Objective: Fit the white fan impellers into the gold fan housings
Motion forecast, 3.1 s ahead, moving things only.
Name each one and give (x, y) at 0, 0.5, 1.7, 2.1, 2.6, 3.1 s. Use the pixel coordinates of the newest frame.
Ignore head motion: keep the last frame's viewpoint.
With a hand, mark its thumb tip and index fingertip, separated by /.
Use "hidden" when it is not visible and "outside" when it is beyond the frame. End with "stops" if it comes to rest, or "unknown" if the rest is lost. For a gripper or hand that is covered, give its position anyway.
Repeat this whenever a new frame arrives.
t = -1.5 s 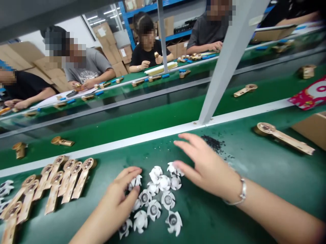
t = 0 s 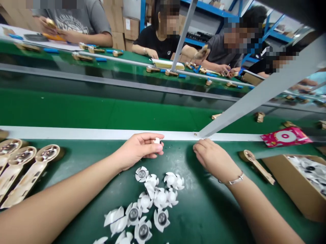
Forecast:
white fan impeller: (157, 141) (156, 142) (150, 132) (149, 133) (147, 130) (146, 130)
gold fan housing: (217, 116) (217, 116) (196, 117) (183, 113) (169, 129) (170, 129)
small black ring: hidden (160, 142) hidden (151, 132) hidden hidden
left hand: (163, 147)/(164, 138) (161, 147)/(160, 137) (153, 134)/(154, 128) (153, 135)/(152, 126) (153, 136)/(148, 128) (153, 135)/(146, 126)
right hand: (197, 150)/(196, 154) (164, 140)/(161, 144) (177, 118)/(181, 115) (174, 119)/(181, 109) (157, 137)/(154, 130) (158, 137)/(155, 135)

